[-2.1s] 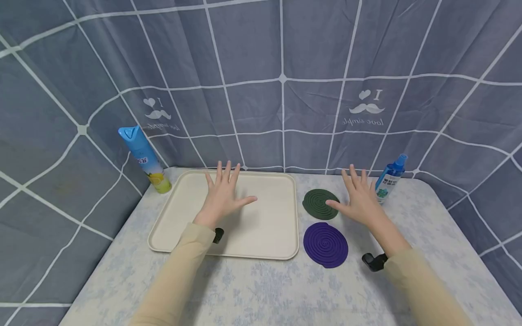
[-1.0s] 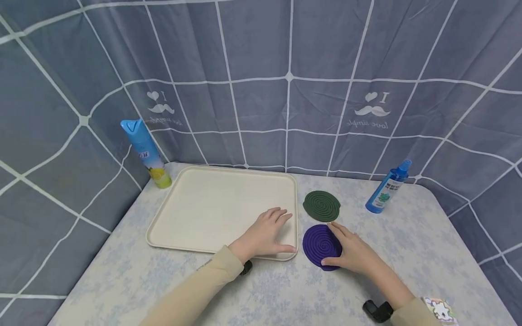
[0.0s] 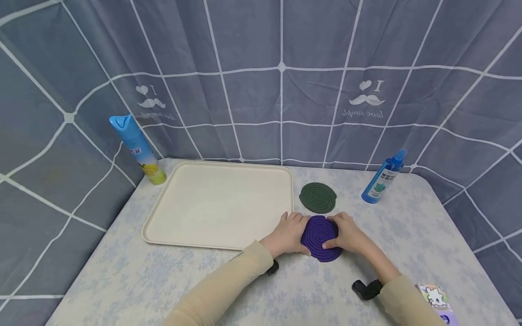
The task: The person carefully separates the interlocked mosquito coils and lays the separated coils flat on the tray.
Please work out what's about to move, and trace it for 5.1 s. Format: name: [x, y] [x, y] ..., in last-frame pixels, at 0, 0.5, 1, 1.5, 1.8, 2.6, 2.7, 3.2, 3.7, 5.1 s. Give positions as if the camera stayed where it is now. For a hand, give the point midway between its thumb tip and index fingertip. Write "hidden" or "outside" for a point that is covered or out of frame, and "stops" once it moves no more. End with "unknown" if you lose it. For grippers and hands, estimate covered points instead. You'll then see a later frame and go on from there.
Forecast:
purple spiral mosquito coil: [321, 238] [324, 237] [312, 223] [290, 213] [289, 222] [282, 221] [282, 224] [276, 218] [277, 228] [268, 213]
purple spiral mosquito coil: [321, 238] [324, 237] [312, 223] [290, 213] [289, 222] [284, 222] [286, 226] [279, 220] [280, 229] [272, 211]
left hand: [309, 236] [309, 235] [306, 215] [287, 208] [287, 216] [281, 217] [282, 219] [273, 214] [276, 222] [263, 209]
right hand: [323, 233] [326, 225] [317, 212] [301, 206] [302, 204] [295, 214] [295, 214] [291, 217] [287, 216] [279, 217]

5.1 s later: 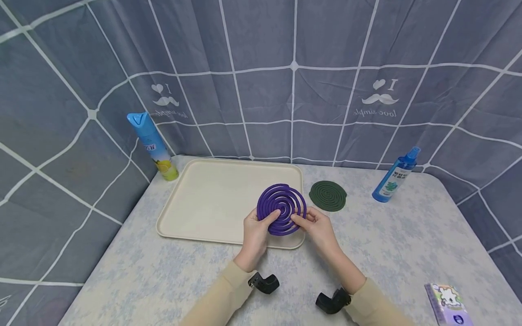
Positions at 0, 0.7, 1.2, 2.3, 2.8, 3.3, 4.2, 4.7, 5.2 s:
purple spiral mosquito coil: [280, 210] [288, 232] [285, 224] [275, 211] [261, 210] [241, 217] [238, 218] stops
purple spiral mosquito coil: [283, 208] [291, 230] [289, 222] [287, 208] [287, 203] [284, 207] [282, 215] [280, 218] [277, 220]
left hand: [275, 206] [278, 216] [272, 210] [258, 205] [246, 202] [231, 211] [236, 220] stops
right hand: [290, 215] [296, 225] [297, 215] [297, 208] [296, 206] [293, 209] [289, 214] [289, 215] [283, 223]

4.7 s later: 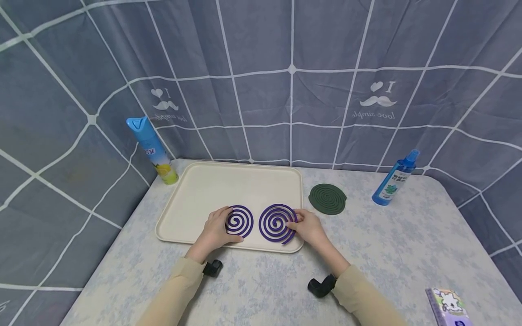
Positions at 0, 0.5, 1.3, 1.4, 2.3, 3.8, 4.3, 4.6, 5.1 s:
purple spiral mosquito coil: [277, 223] [272, 226] [277, 225] [277, 223] [265, 216] stops
green spiral mosquito coil: [327, 198] [327, 198] [327, 198] [327, 198] [326, 198] [313, 195] [298, 210] [293, 215] [289, 216]
green spiral mosquito coil: [327, 198] [327, 198] [327, 198] [327, 198] [326, 198] [313, 195] [298, 210] [293, 215] [289, 216]
left hand: [234, 224] [231, 224] [230, 218] [233, 210] [314, 197] [309, 195] [295, 212] [290, 214] [286, 210]
right hand: [287, 218] [282, 226] [281, 227] [282, 224] [334, 193] [322, 193] [312, 201] [309, 210] [305, 216]

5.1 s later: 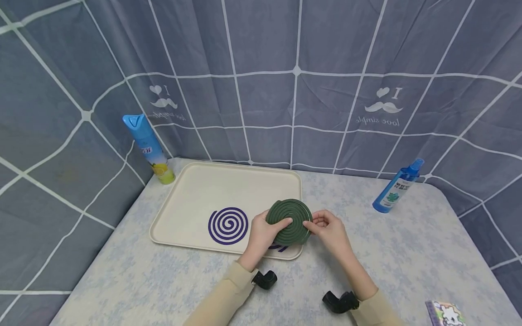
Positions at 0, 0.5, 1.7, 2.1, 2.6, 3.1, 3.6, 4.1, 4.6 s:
left hand: [286, 215] [291, 228] [278, 212] [285, 219] [290, 229] [283, 217] [287, 226] [283, 219] [285, 226]
right hand: [305, 221] [304, 219] [301, 220] [304, 216] [300, 218] [299, 215] stops

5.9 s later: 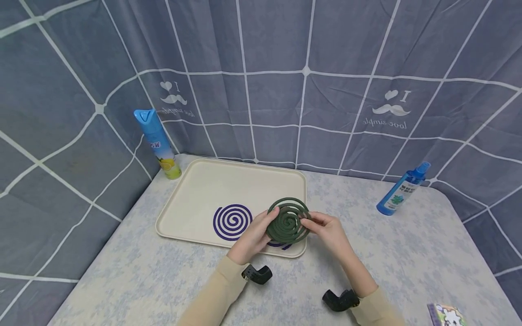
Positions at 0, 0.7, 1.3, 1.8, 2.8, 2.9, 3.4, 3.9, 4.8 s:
green spiral mosquito coil: [286, 222] [287, 238] [284, 229] [285, 231] [281, 226] [280, 224] [271, 216] [258, 204] [244, 188]
green spiral mosquito coil: [289, 220] [289, 236] [287, 229] [288, 232] [285, 227] [284, 225] [285, 216] [283, 205] [287, 191]
left hand: [281, 209] [284, 218] [274, 208] [277, 211] [270, 207] [267, 206] [256, 202] [241, 195] [228, 175]
right hand: [297, 218] [296, 231] [297, 221] [296, 222] [294, 219] [294, 218] [294, 216] [292, 208] [295, 192]

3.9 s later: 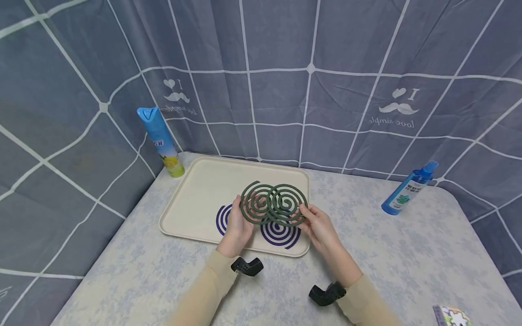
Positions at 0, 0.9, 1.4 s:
green spiral mosquito coil: [261, 203] [247, 186] [248, 188]
green spiral mosquito coil: [286, 205] [291, 190] [290, 191]
left hand: [244, 194] [231, 174] [243, 189]
right hand: [296, 207] [299, 191] [297, 191]

